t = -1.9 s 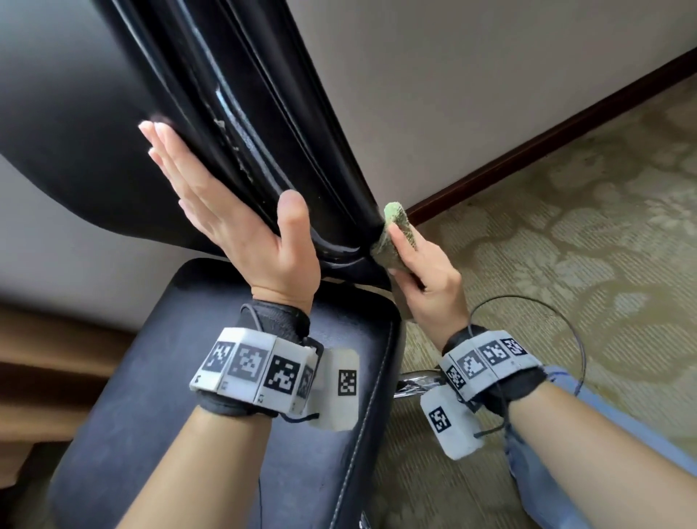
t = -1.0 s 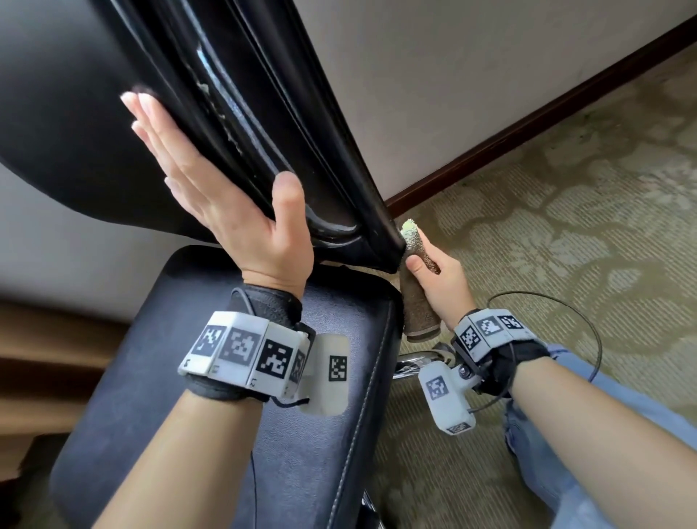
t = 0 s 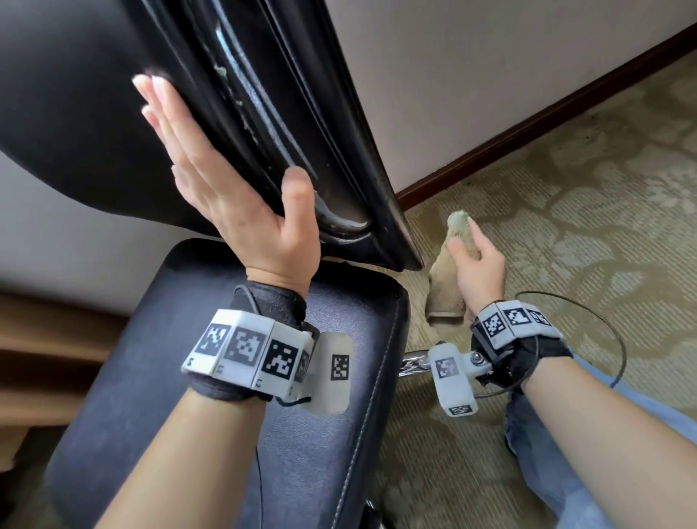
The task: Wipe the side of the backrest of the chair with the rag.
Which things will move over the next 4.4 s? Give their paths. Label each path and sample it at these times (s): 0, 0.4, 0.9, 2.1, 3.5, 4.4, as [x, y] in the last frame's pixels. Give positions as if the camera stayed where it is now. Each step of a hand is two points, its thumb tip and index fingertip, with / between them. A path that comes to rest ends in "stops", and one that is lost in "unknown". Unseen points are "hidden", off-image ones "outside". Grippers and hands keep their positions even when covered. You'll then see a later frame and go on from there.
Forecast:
green-brown terry rag: [446, 268] [397, 222] [415, 228] [414, 158] [316, 78] outside
left hand: [295, 162]/[185, 106] [296, 164]/[181, 102] [296, 167]/[182, 100] [293, 167]/[188, 99] outside outside
right hand: [450, 239]/[462, 214] [374, 223]/[409, 168] [405, 216]/[439, 170] [406, 148]/[448, 82] [299, 81]/outside unknown

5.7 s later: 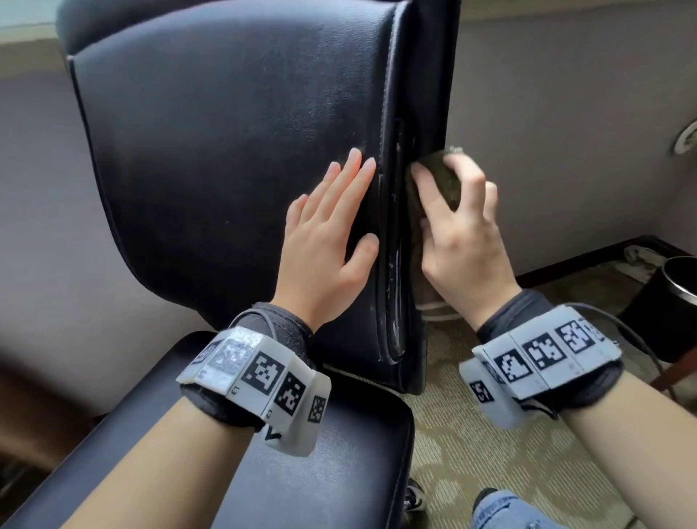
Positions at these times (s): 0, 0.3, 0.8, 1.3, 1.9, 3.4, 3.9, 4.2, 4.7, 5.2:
green-brown terry rag: [432, 218] [444, 221] [428, 190] [427, 233] [432, 214] [431, 286] [430, 225] [427, 253] [456, 258] [423, 251]
left hand: [370, 233]/[368, 157] [371, 236]/[368, 158] [371, 229]/[370, 156] [374, 227]/[368, 155] [376, 229]/[367, 156] [371, 236]/[364, 156] [376, 235]/[366, 156] [376, 233]/[366, 154] [373, 235]/[366, 154] [358, 218]/[338, 144]
right hand: [441, 216]/[423, 167] [452, 196]/[452, 143] [401, 185]/[417, 129] [437, 224]/[416, 179] [447, 192]/[430, 135] [433, 294]/[411, 259] [424, 242]/[411, 189] [429, 272]/[407, 222] [461, 264]/[457, 206] [429, 253]/[413, 204]

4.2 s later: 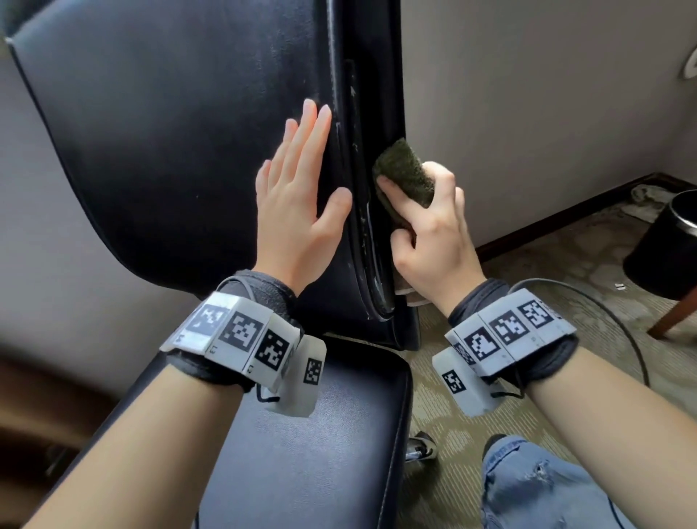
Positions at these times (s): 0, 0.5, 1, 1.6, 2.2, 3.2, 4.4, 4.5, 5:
green-brown terry rag: [403, 207] [433, 208] [402, 206] [358, 203] [358, 194] [389, 233] [364, 260] [364, 264] [370, 280]
left hand: [342, 189]/[322, 104] [343, 193]/[323, 105] [329, 177]/[297, 99] [316, 176]/[281, 98] [317, 181]/[280, 101] stops
right hand: [406, 226]/[380, 176] [439, 214]/[428, 153] [408, 208]/[387, 157] [366, 218]/[339, 182] [353, 196]/[341, 157] [395, 216]/[381, 193] [370, 257]/[353, 216] [370, 258]/[363, 219] [368, 256]/[372, 236]

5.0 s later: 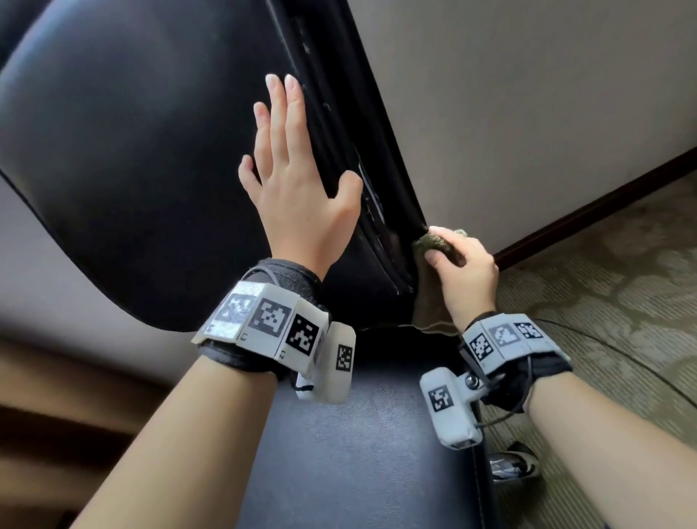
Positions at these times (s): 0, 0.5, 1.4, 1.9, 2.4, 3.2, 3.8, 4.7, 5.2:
green-brown terry rag: [433, 281] [422, 256] [429, 289] [439, 298] [423, 286] [425, 272] [447, 313] [395, 216] [396, 219]
left hand: [347, 174]/[290, 83] [348, 178]/[294, 87] [343, 192]/[296, 97] [349, 184]/[297, 99] [350, 185]/[299, 98] [353, 187]/[300, 98] [351, 188]/[297, 98] [340, 196]/[298, 99] [339, 196]/[300, 98]
right hand: [428, 252]/[430, 227] [392, 211]/[428, 179] [417, 277]/[423, 256] [460, 310]/[426, 268] [443, 295]/[421, 242] [422, 281]/[410, 226] [442, 288]/[449, 247] [379, 184]/[368, 140] [379, 182]/[365, 140]

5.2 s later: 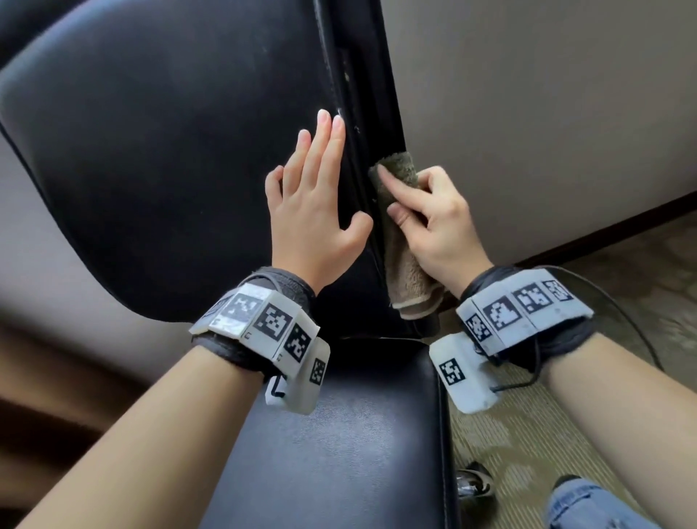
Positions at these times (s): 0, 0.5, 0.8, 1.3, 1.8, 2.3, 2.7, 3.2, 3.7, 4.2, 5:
green-brown terry rag: [403, 238] [392, 141] [425, 161] [398, 189] [435, 157] [429, 133] [392, 147] [395, 174] [417, 319] [419, 266] [429, 330]
left hand: [358, 210]/[335, 118] [360, 211]/[337, 120] [361, 212]/[338, 121] [358, 213]/[339, 119] [356, 212]/[337, 121] [356, 213]/[339, 120] [356, 212]/[339, 118] [358, 211]/[337, 116] [357, 213]/[339, 118] [347, 246]/[331, 170] [359, 265]/[330, 198]
right hand: [393, 202]/[386, 163] [376, 88]/[360, 50] [415, 115]/[394, 86] [390, 137]/[361, 114] [454, 110]/[434, 72] [432, 100]/[443, 24] [363, 95]/[366, 51] [369, 105]/[359, 77] [405, 280]/[394, 257] [412, 215]/[413, 180] [426, 295]/[431, 265]

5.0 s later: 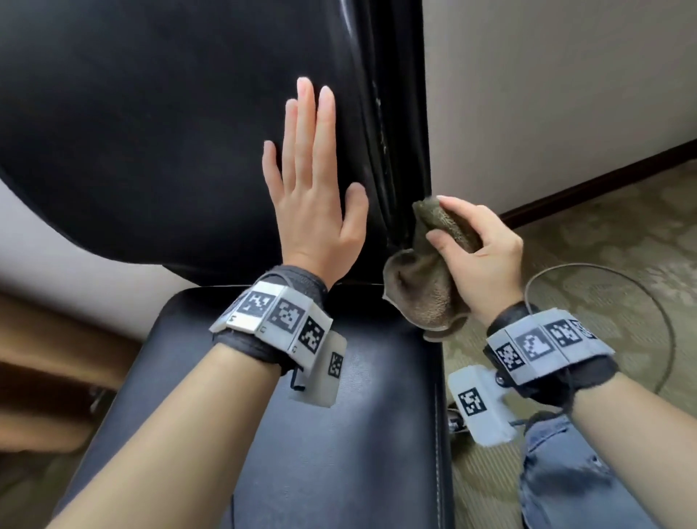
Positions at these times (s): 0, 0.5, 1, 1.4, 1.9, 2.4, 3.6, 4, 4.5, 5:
green-brown terry rag: [431, 270] [422, 292] [398, 287] [399, 279] [395, 283] [425, 289] [357, 352] [356, 361] [312, 136] outside
left hand: [352, 191]/[316, 96] [358, 210]/[328, 123] [351, 214]/[328, 123] [350, 213]/[328, 122] [351, 212]/[329, 121] [390, 255]/[389, 193] [368, 347]/[385, 355] [382, 373]/[369, 360] [304, 107]/[268, 39] [360, 4]/outside
right hand: [429, 231]/[437, 194] [425, 250]/[428, 238] [414, 244]/[422, 238] [401, 222]/[410, 221] [402, 222]/[407, 236] [417, 254]/[447, 224] [361, 316]/[334, 305] [368, 344]/[363, 281] [443, 131]/[445, 105] outside

